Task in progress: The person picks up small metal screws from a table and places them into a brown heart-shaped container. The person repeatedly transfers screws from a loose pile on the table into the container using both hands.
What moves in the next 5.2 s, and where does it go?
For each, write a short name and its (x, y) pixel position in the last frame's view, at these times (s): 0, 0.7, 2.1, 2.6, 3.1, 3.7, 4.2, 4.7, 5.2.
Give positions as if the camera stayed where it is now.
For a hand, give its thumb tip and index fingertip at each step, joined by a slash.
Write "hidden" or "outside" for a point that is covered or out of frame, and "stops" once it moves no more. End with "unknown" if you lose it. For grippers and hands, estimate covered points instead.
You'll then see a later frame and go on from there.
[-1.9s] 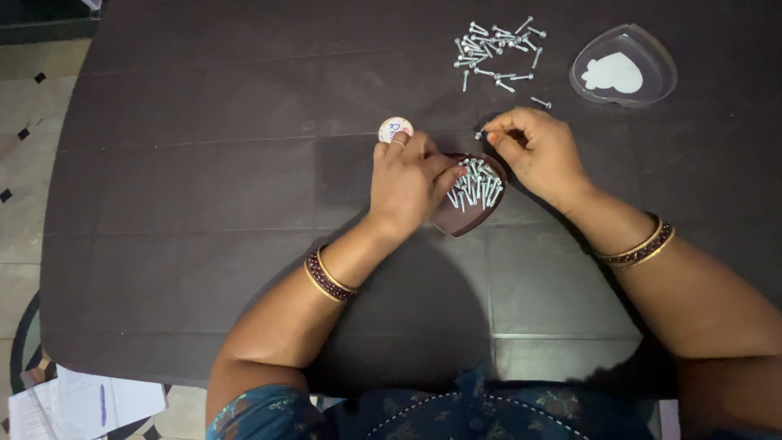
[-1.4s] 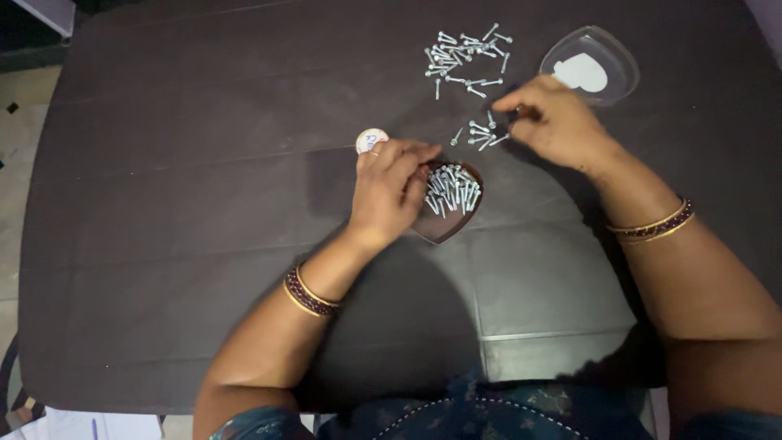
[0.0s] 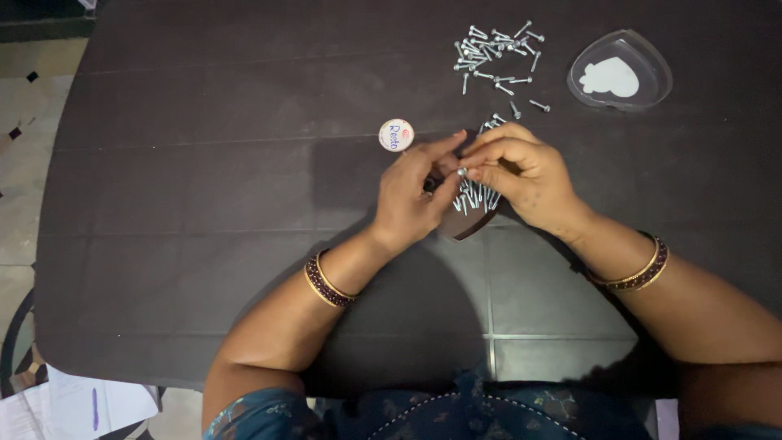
small silver screw: (518, 133) (518, 133) hidden hidden (521, 120) (491, 153) (479, 162) (480, 153) hidden
small silver screw: (463, 172) (454, 156) hidden hidden hidden hidden hidden hidden hidden
left hand: (458, 176)/(459, 133) (451, 153)/(447, 141) (463, 182)/(467, 164) (463, 170)/(471, 156) (471, 168)/(463, 131) (459, 183)/(468, 122) (483, 187)/(484, 142) (476, 172)/(479, 139) (477, 176)/(470, 168)
right hand: (474, 172)/(466, 163) (533, 95)/(533, 90) (504, 124)/(506, 106) (532, 146)/(514, 137) (514, 133)/(513, 121) (494, 150)/(490, 133) (484, 159)/(493, 148) (495, 159)/(494, 148) (510, 155)/(510, 140)

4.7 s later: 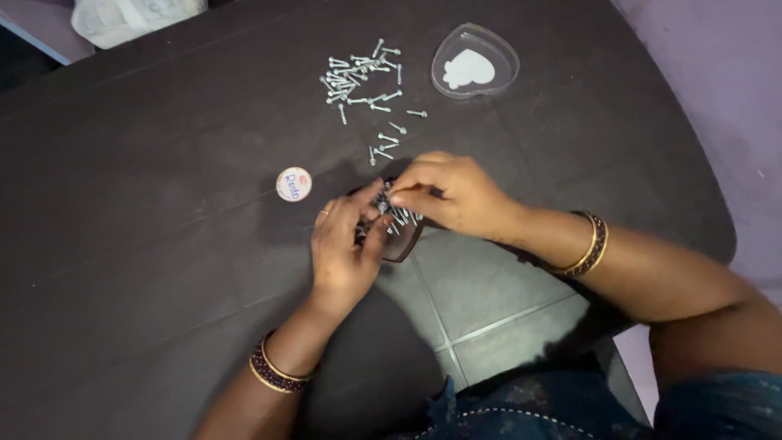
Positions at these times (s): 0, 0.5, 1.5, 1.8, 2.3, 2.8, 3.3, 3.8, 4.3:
left hand: (387, 219)/(378, 188) (389, 222)/(380, 217) (391, 215)/(383, 212) (395, 196)/(391, 190) (396, 202)/(394, 197) (401, 219)/(398, 199) (403, 217)/(396, 199) (402, 214)/(399, 195) (341, 179)/(341, 169)
right hand: (399, 203)/(395, 193) (416, 189)/(411, 175) (419, 194)/(408, 182) (414, 195)/(406, 182) (415, 198)/(407, 185) (410, 195)/(405, 184) (420, 174)/(414, 169) (421, 169)/(416, 164) (446, 150)/(440, 115)

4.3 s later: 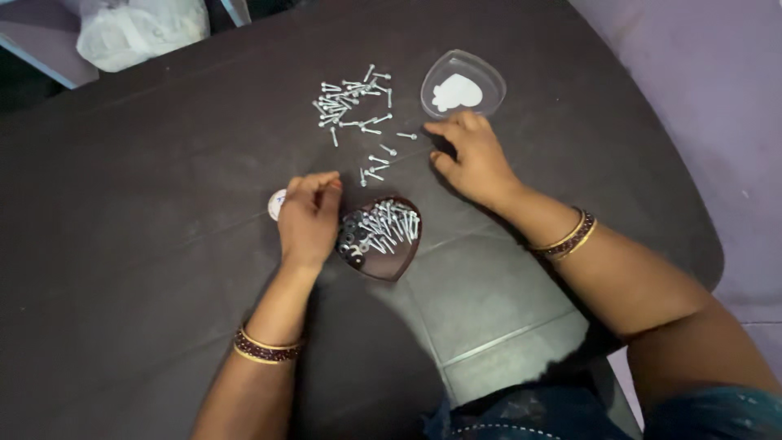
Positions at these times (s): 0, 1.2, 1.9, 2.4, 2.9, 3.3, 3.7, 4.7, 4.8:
small silver screw: (407, 136) (417, 158) (414, 167) (417, 167) (403, 185) (407, 202) (386, 208) hidden hidden
left hand: (334, 185)/(334, 175) (378, 209)/(375, 199) (402, 207)/(394, 204) (399, 211)/(393, 207) (400, 219)/(382, 187) (382, 213)/(378, 180) (386, 214)/(385, 184) (392, 227)/(394, 214) (391, 224)/(391, 214)
right hand: (433, 156)/(427, 123) (433, 157)/(418, 152) (411, 162)/(416, 153) (412, 162)/(416, 154) (410, 186)/(410, 176) (410, 202)/(401, 188) (397, 212)/(392, 198) (408, 180)/(404, 177) (406, 181)/(401, 179)

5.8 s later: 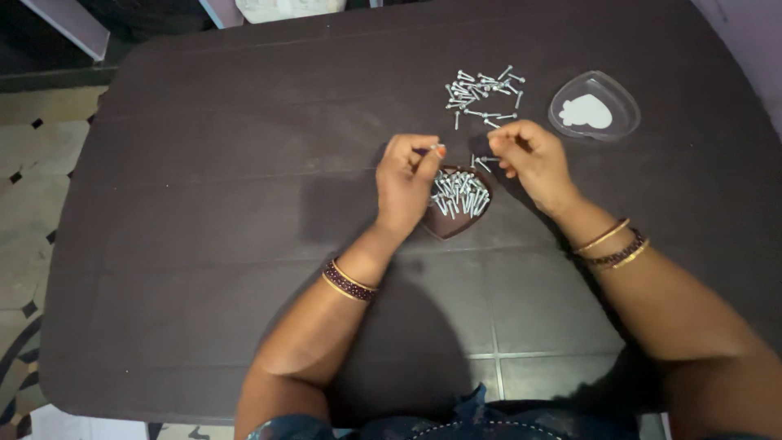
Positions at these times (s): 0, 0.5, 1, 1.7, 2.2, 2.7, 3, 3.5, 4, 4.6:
small silver screw: (498, 128) (498, 128) (498, 128) (498, 128) (502, 133) (505, 127) (475, 156) (472, 154) (465, 172) hidden
left hand: (439, 150)/(434, 143) (467, 169)/(459, 156) (409, 133)/(406, 126) (428, 160)/(432, 151) (422, 160)/(428, 157) (425, 147)/(431, 139) (467, 173)/(467, 165) (451, 162)/(454, 141) (452, 182)/(437, 183) (451, 193)/(448, 184)
right hand: (494, 140)/(490, 137) (472, 188)/(466, 162) (466, 195)/(469, 188) (461, 201)/(469, 193) (505, 140)/(509, 127) (510, 131)/(516, 124) (479, 159)/(478, 148) (482, 151)/(474, 138) (471, 172)/(467, 160) (493, 142)/(492, 133)

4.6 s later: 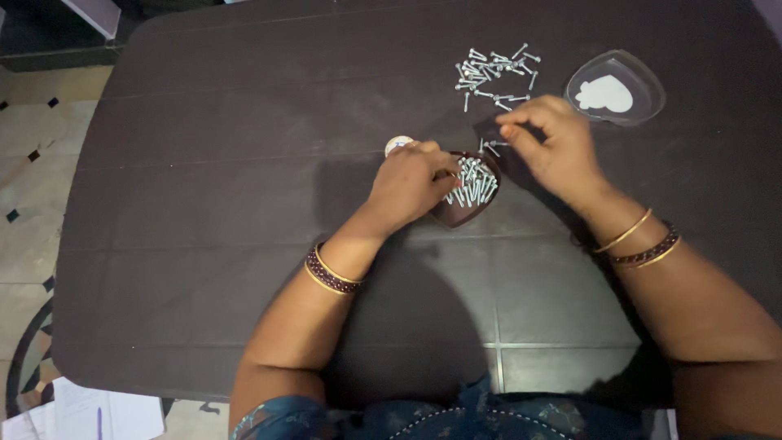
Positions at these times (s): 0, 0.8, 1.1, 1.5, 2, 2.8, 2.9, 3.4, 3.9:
small silver screw: (481, 145) (481, 145) (508, 144) (508, 137) (566, 87) (482, 170) (478, 173) (482, 173) hidden
left hand: (457, 182)/(454, 173) (453, 192)/(453, 186) (442, 152)/(444, 143) (450, 144)/(457, 142) (438, 146)/(441, 136) (447, 153)/(455, 144) (452, 157)/(460, 145) (459, 173)/(474, 148) (492, 206)/(498, 191)
right hand: (503, 130)/(503, 120) (501, 146)/(495, 135) (510, 151)/(505, 140) (509, 143)/(508, 132) (550, 93)/(557, 83) (489, 174)/(487, 162) (485, 177)/(480, 165) (490, 173)/(485, 164) (564, 98)/(562, 90)

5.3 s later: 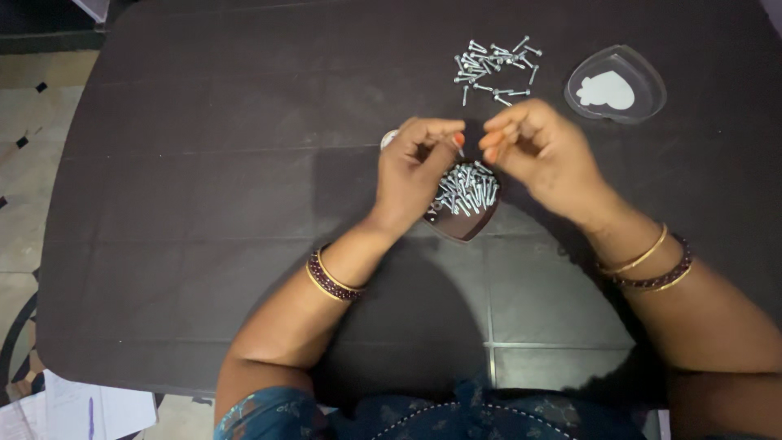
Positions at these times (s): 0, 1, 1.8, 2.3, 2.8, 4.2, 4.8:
small silver screw: (519, 141) (519, 141) (522, 142) (527, 123) (465, 187) hidden hidden
left hand: (459, 137)/(460, 126) (450, 213)/(448, 210) (438, 162)/(432, 142) (424, 168)/(426, 158) (423, 157)/(424, 152) (437, 161)/(435, 142) (438, 159)/(441, 145)
right hand: (490, 151)/(491, 131) (523, 113)/(520, 107) (520, 134)/(516, 121) (538, 107)/(531, 106) (474, 190)/(472, 182) (538, 111)/(537, 97) (526, 129)/(516, 116)

